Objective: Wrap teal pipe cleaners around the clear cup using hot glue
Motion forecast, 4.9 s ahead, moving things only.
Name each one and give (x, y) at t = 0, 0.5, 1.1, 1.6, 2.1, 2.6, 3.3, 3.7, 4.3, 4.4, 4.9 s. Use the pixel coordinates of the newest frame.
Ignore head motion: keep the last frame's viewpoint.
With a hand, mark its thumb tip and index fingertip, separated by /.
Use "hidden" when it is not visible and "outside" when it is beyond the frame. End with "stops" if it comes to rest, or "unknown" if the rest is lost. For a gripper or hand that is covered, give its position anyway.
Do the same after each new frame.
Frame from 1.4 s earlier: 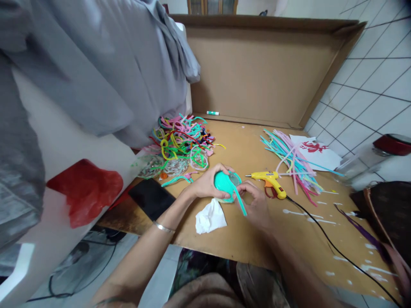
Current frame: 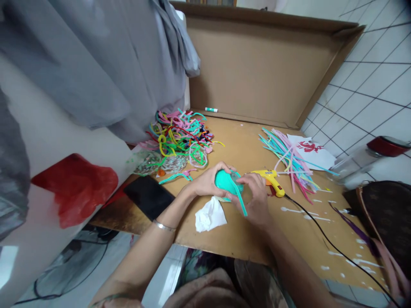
right hand: (233, 191)/(236, 186) (235, 190)/(234, 186) (239, 184)/(237, 189) (237, 182)/(235, 185) (238, 180)/(237, 184) (235, 183)/(235, 183) (251, 180)/(244, 176) unknown

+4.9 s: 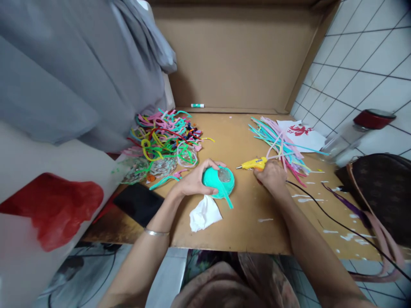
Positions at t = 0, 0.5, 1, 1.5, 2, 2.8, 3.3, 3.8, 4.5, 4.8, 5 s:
yellow hot glue gun: (257, 164) (253, 156) (249, 156) stops
left hand: (218, 195)/(217, 171) (219, 186)/(217, 166) (220, 181)/(219, 163) (218, 184)/(219, 167) (217, 186)/(219, 169) (217, 188)/(219, 170) stops
right hand: (256, 168)/(265, 166) (255, 163)/(263, 164) (251, 163)/(261, 166) (250, 164)/(259, 167) (249, 166)/(254, 166) stops

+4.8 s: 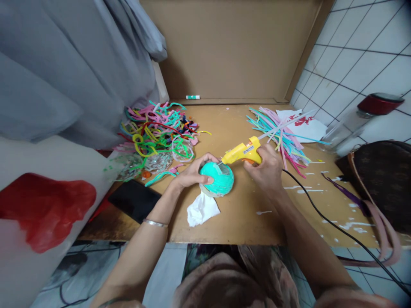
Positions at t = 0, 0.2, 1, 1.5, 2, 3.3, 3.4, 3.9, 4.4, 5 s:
yellow hot glue gun: (244, 152) (246, 151) (254, 155) (256, 157) stops
right hand: (248, 159)/(252, 161) (250, 158)/(254, 160) (254, 160)/(262, 157) (226, 171)/(227, 151) (228, 169)/(224, 170) (228, 174)/(223, 177) stops

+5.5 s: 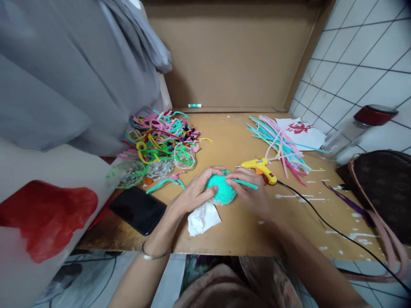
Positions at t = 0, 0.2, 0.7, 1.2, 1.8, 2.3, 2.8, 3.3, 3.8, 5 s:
clear cup wrapped in teal pipe cleaners: (221, 187) (222, 187) (222, 187) (221, 187) (217, 183) (214, 181) (215, 183) stops
yellow hot glue gun: (259, 167) (259, 167) (259, 167) (259, 167) (259, 167) (257, 166) (254, 158) (247, 163) stops
left hand: (218, 188)/(223, 176) (222, 191)/(224, 176) (230, 207)/(227, 175) (225, 200)/(226, 177) (219, 194)/(216, 170) (215, 192)/(214, 169) (214, 195)/(214, 171) (213, 198)/(216, 173) stops
right hand: (229, 180)/(225, 183) (229, 180)/(225, 183) (229, 180)/(225, 183) (228, 181)/(224, 183) (251, 163)/(252, 161) (256, 170)/(265, 169) (256, 165)/(259, 161) (251, 170)/(251, 165) stops

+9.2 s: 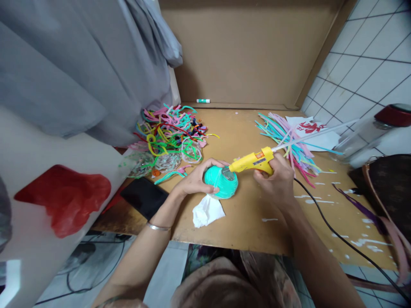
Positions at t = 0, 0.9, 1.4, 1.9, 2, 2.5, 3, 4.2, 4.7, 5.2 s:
yellow hot glue gun: (255, 161) (254, 160) (255, 160) (254, 160) (255, 160) (255, 160) (255, 161) (264, 160) (256, 163) (256, 163)
right hand: (259, 169)/(258, 164) (256, 169)/(256, 165) (257, 169)/(255, 163) (257, 169)/(255, 163) (258, 168)/(256, 164) (259, 169)/(259, 168) (257, 170)/(256, 164) (263, 165)/(270, 167) (249, 168)/(250, 156) (238, 178)/(230, 174)

